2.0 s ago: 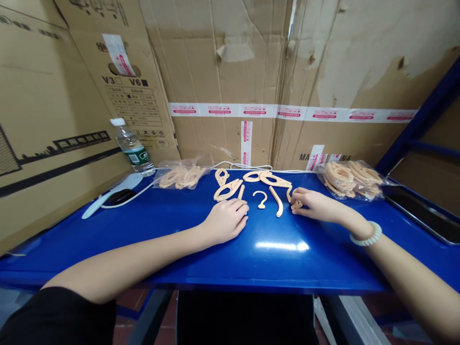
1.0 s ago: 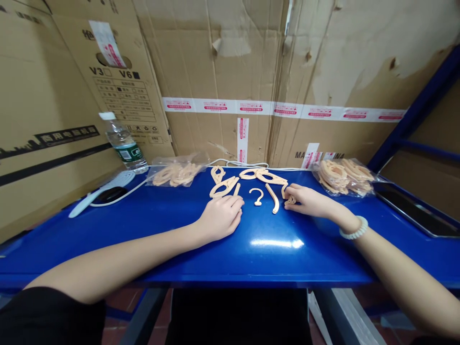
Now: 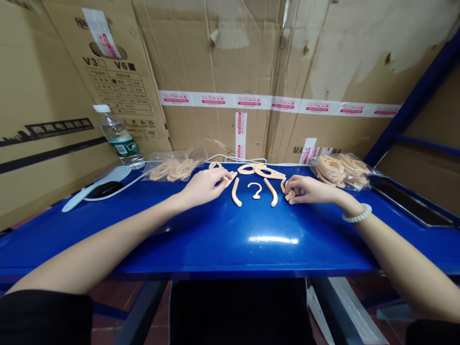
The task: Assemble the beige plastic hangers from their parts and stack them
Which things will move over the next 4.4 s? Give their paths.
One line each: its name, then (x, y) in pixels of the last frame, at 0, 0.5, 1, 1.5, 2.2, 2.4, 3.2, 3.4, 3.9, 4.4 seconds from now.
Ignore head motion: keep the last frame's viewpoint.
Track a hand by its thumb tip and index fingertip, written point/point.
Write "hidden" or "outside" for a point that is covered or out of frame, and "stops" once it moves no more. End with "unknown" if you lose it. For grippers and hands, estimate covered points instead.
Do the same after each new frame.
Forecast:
beige folding plastic hanger: (227, 178) (225, 179) (225, 182) (237, 176) (252, 196) (244, 190) (253, 208) (250, 213) (241, 228) (237, 232)
left hand: (226, 181)/(231, 182) (225, 186)/(221, 181) (223, 188)/(218, 187) (236, 188)/(231, 181) (247, 197)/(242, 197) (240, 185)/(234, 188) (253, 207)/(249, 212) (255, 205)/(253, 207) (255, 212)/(254, 222) (255, 212)/(248, 224)
right hand: (286, 200)/(285, 195) (284, 182)/(281, 182) (283, 179)/(280, 182) (270, 188)/(266, 180) (266, 196)/(267, 200) (268, 193)/(271, 199) (268, 200)/(268, 195) (265, 205)/(265, 203) (264, 211)/(259, 212) (267, 217)/(259, 220)

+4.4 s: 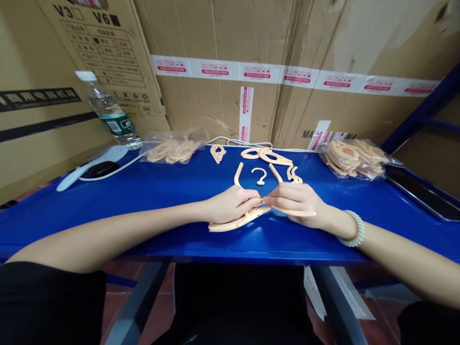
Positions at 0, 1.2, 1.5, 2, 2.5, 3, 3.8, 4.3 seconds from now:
beige folding plastic hanger: (241, 219) (233, 201) (245, 202) (246, 199) (251, 195) (250, 192) stops
left hand: (261, 200)/(252, 212) (254, 183)/(255, 194) (254, 183)/(256, 184) (243, 160)/(261, 182) (261, 187)/(259, 189) (257, 182)/(257, 189) (255, 179)/(256, 186) (254, 179)/(255, 186)
right hand: (275, 205)/(265, 208) (297, 176)/(295, 162) (289, 172)/(284, 163) (260, 223)/(258, 219) (262, 208)/(265, 208) (264, 202)/(268, 205) (267, 200)/(267, 203) (271, 197)/(268, 204)

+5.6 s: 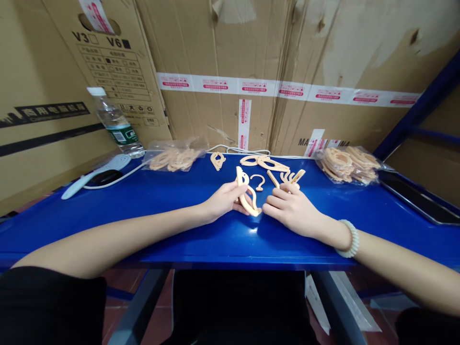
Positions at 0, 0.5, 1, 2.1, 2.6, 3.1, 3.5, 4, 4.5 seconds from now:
beige folding plastic hanger: (247, 195) (244, 189) (245, 189) (252, 188) (249, 188) (255, 204) (254, 205) (245, 207) (232, 206)
curved beige hanger arm: (295, 180) (273, 177) (275, 179) hidden hidden (277, 183) stops
left hand: (250, 184)/(252, 192) (244, 181)/(249, 188) (247, 181)/(250, 188) (253, 192)/(259, 187) (247, 186)/(252, 181) (253, 205)/(249, 208) (255, 205)/(242, 209) (252, 200)/(243, 204) (250, 189)/(248, 198)
right hand: (267, 204)/(269, 211) (278, 188)/(272, 193) (273, 196)/(263, 189) (271, 205)/(258, 185) (274, 185)/(272, 179) (263, 206)/(264, 217) (262, 208)/(273, 220) (271, 197)/(271, 203) (290, 176)/(285, 180)

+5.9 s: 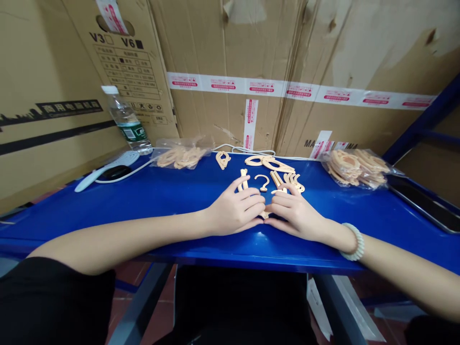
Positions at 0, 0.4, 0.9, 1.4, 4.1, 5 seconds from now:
beige folding plastic hanger: (252, 200) (248, 198) (228, 161) (235, 185) (241, 182) (241, 182)
beige hanger hook: hidden hidden (280, 188) (265, 184) stops
left hand: (261, 215)/(260, 212) (265, 219)/(256, 217) (241, 177)/(240, 179) (247, 198)/(245, 186) unknown
right hand: (267, 219)/(265, 216) (263, 230)/(263, 219) (278, 189)/(275, 189) (267, 190)/(263, 186) (255, 165)/(247, 165) (223, 168)/(219, 165)

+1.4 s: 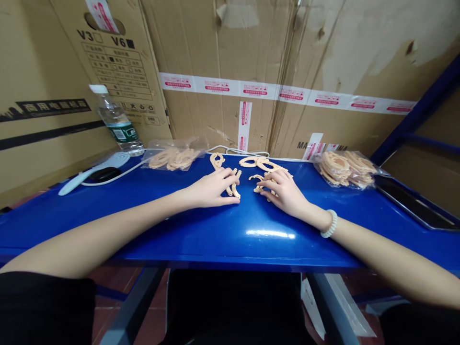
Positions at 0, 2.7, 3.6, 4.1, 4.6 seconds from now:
beige folding plastic hanger: (216, 161) (216, 161) (215, 161) (220, 158) (264, 166)
right hand: (261, 191)/(257, 187) (249, 166)/(241, 166) (217, 170)/(214, 166) (228, 164)/(222, 163) (277, 164)/(274, 161)

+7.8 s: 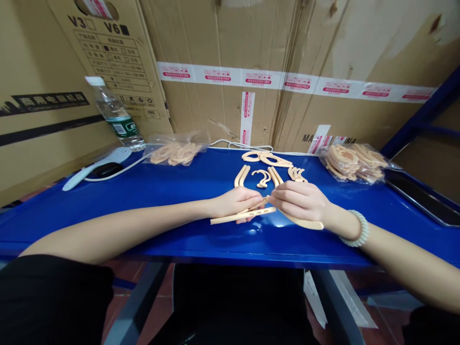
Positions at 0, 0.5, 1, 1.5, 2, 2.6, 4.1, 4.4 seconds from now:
beige folding plastic hanger: (246, 214) (238, 208) (241, 204) (251, 203) (248, 201) (255, 197) (247, 187) (246, 187)
small beige hanger clip: (308, 223) (305, 163) (301, 174) hidden hidden hidden hidden hidden
curved beige hanger arm: hidden hidden hidden hidden hidden hidden (311, 166) (286, 181)
left hand: (268, 200)/(258, 214) (259, 189)/(263, 199) (258, 187)/(262, 189) (256, 182)/(260, 183) (245, 167)/(260, 176) (250, 197)/(258, 180) (249, 179)/(248, 189) (247, 179)/(248, 189)
right hand: (275, 205)/(269, 211) (305, 173)/(299, 161) (307, 175)/(299, 167) (293, 175)/(284, 164) (268, 223)/(261, 221) (267, 213)/(264, 216) (290, 181)/(285, 181) (289, 184)/(285, 189)

